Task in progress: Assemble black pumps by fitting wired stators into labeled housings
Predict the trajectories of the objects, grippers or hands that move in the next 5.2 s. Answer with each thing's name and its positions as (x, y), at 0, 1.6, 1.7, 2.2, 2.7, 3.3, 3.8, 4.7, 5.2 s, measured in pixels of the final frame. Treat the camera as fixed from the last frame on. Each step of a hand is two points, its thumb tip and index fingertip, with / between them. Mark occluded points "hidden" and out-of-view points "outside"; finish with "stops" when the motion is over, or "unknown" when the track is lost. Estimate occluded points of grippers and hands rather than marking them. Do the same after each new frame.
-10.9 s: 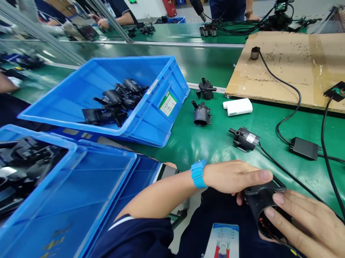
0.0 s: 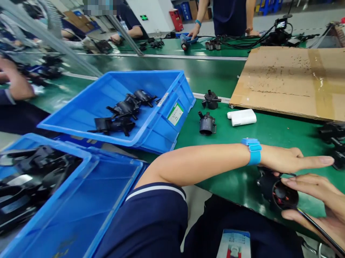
black labeled pump with cable: (332, 133) (332, 133) (332, 133) (341, 132) outside stops
black labeled pump with cable: (339, 158) (339, 158) (339, 158) (342, 153) (340, 133) stops
black labeled pump housing: (276, 189) (321, 163) (318, 162) (322, 169) (313, 142) (314, 136) stops
left hand: (337, 169)/(310, 177) (344, 171)/outside (331, 175)/outside (320, 183)/(343, 167) (320, 160)/(344, 135) outside outside outside outside

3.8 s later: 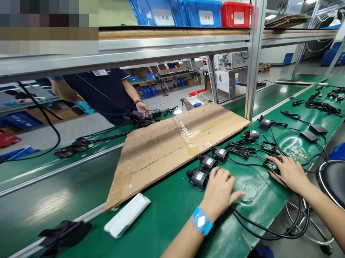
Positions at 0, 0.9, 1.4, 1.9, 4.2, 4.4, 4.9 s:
black controller box with circuit board: (271, 165) (284, 164) (269, 170) (270, 170) hidden hidden hidden
black controller box with circuit board: (275, 173) (279, 173) (268, 185) (265, 182) hidden hidden hidden
black controller box with circuit board: (269, 148) (269, 148) (270, 157) (273, 160) hidden hidden hidden
left hand: (243, 193)/(231, 183) (275, 170)/(284, 163) (264, 192)/(264, 178) (246, 179)/(241, 161) (143, 233)/(120, 219) (141, 241)/(126, 223) (138, 238)/(136, 223)
right hand: (270, 170)/(267, 158) (280, 151)/(275, 152) (268, 160)/(272, 161) (270, 174)/(271, 172) unknown

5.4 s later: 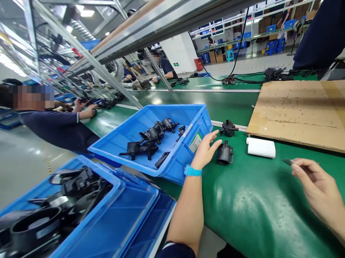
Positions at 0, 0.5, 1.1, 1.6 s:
empty black pump housing: (225, 153) (282, 174) (301, 212) (312, 226)
small metal blade: (288, 162) (314, 177) outside outside
left hand: (225, 142)/(222, 132) (274, 146)/(273, 157) (295, 172)/(293, 179) (312, 194)/(306, 194)

